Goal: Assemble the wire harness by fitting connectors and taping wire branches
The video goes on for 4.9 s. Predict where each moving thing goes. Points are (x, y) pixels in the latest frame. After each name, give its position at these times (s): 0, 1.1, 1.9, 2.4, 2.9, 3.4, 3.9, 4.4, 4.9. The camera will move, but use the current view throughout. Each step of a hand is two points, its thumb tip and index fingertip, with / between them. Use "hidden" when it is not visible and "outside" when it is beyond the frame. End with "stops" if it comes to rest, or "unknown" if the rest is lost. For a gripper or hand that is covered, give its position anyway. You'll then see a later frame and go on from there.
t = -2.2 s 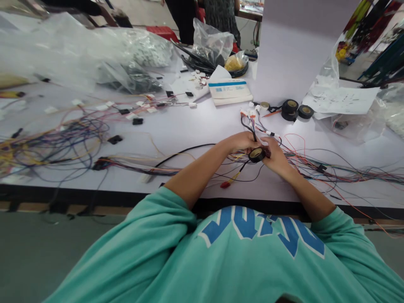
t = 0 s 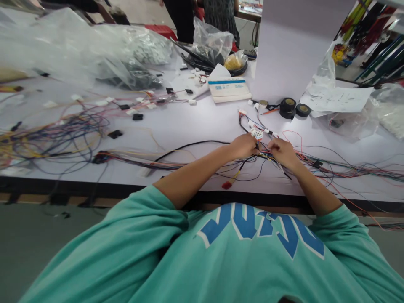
black tape roll: hidden (254, 155) hidden hidden (250, 177) (281, 151) (303, 133) stops
multicolored wire harness with connectors: (262, 152) (262, 150) (259, 152) (259, 150) (258, 151) (258, 152) (257, 154) (255, 154) (250, 156)
right hand: (272, 151)/(265, 149) (258, 166)/(246, 164) (263, 153)/(262, 148) (263, 148)/(265, 152) (247, 177)/(248, 183) (299, 133)/(301, 123) (257, 117)/(258, 119) (278, 100)/(275, 103) (252, 140)/(249, 141)

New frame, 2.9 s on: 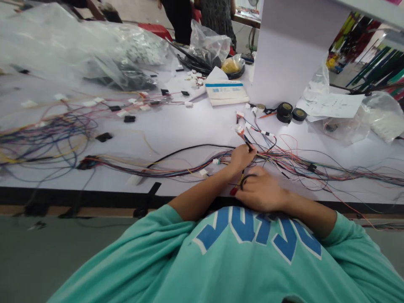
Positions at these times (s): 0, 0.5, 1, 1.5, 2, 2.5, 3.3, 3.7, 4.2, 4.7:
black tape roll: (249, 181) (279, 155) (300, 137) stops
multicolored wire harness with connectors: (257, 155) (256, 156) (255, 157) (254, 158) (249, 161) (253, 161) (255, 160) (253, 158) stops
right hand: (246, 182)/(247, 187) (296, 136)/(298, 127) (255, 120)/(256, 123) (277, 106)/(274, 108) (252, 145)/(248, 146) (286, 124)/(285, 127) (263, 152)/(258, 155) (247, 162)/(246, 161) (247, 159)/(248, 158) (248, 156)/(252, 156)

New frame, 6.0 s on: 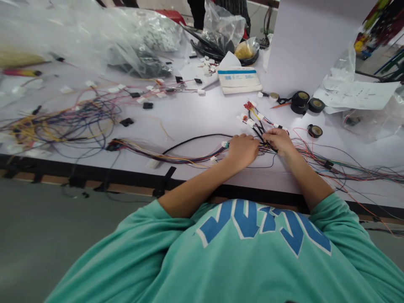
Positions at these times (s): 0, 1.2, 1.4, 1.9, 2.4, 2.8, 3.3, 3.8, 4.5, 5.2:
left hand: (256, 147)/(255, 148) (234, 160)/(236, 157) (238, 156)/(239, 154) (223, 145)/(222, 144) (217, 149)/(217, 148) (220, 145)/(218, 143) (215, 124)/(214, 122) (215, 138)/(223, 135) (242, 108)/(243, 114) (224, 121)/(225, 127)
right hand: (261, 136)/(266, 137) (264, 136)/(267, 135) (263, 136)/(268, 136) (264, 135)/(268, 136) (275, 123)/(279, 126) (276, 115)/(278, 121) (401, 96)/(392, 98) (371, 92)/(372, 100) (244, 155)/(242, 158) (236, 144)/(238, 147)

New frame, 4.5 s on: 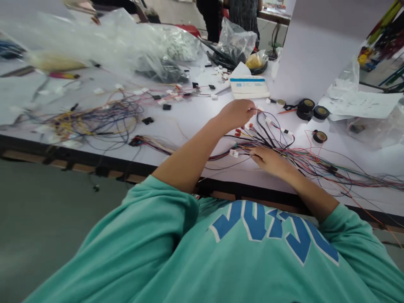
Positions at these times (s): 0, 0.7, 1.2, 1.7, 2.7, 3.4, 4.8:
left hand: (253, 112)/(253, 117) (236, 122)/(236, 128) (244, 132)/(244, 140) (250, 118)/(249, 131) (257, 164)/(253, 166) (253, 163)/(248, 168) (249, 128)/(246, 132)
right hand: (252, 155)/(249, 158) (245, 144)/(246, 148) (249, 147)/(247, 147) (258, 140)/(253, 138) (267, 122)/(268, 128) (275, 117)/(273, 127) (249, 139)/(250, 143)

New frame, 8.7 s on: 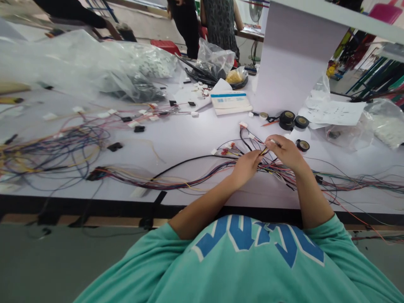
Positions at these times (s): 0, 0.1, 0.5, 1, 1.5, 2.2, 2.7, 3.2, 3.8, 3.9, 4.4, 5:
black tape roll: (303, 146) (303, 146) (303, 146) (301, 143) (264, 155) (267, 157) (266, 159) (268, 156) (246, 146) (246, 145) (249, 147) (251, 149)
left hand: (259, 157)/(261, 160) (258, 157)/(261, 160) (256, 158)/(257, 162) (255, 153)/(254, 155) (254, 152)/(254, 154) (255, 156)/(257, 156) (256, 152)/(256, 156) (260, 151)/(259, 156) (263, 152)/(257, 155) (263, 151)/(257, 154) (265, 153)/(260, 156) (264, 161)/(258, 159)
right hand: (265, 142)/(263, 147) (266, 142)/(265, 147) (265, 140)/(264, 143) (300, 145)/(301, 144) (268, 159)/(264, 153) (264, 157)/(260, 156) (263, 158)/(259, 157) (264, 154)/(257, 154) (257, 151)/(253, 150) (256, 152)/(253, 147) (259, 144)/(265, 146) (264, 142)/(268, 148)

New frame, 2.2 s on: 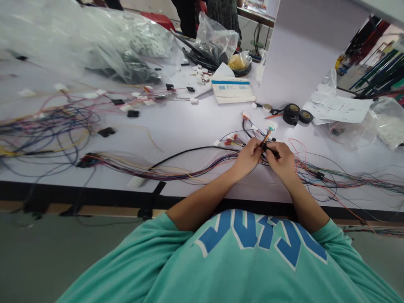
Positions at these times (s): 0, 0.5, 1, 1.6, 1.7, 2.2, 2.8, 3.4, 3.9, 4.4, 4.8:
black tape roll: (272, 151) (271, 153) (273, 150) (251, 139) (251, 138) (254, 140) (256, 143) (260, 149) (266, 166) hidden hidden
left hand: (258, 150)/(261, 150) (260, 145)/(260, 150) (265, 145)/(263, 150) (268, 146)/(261, 148) (268, 145)/(261, 147) (270, 147)/(265, 150) (269, 156)/(262, 153) (265, 155)/(260, 144) (267, 158)/(263, 150) (260, 144)/(256, 147) (260, 150)/(260, 155)
right hand: (268, 152)/(264, 150) (267, 152)/(263, 151) (268, 148)/(261, 147) (261, 145)/(257, 144) (261, 146)/(258, 140) (266, 137)/(271, 140) (270, 136)/(274, 142) (272, 136)/(277, 143) (258, 149)/(259, 148) (255, 160)/(253, 156) (266, 150)/(260, 148)

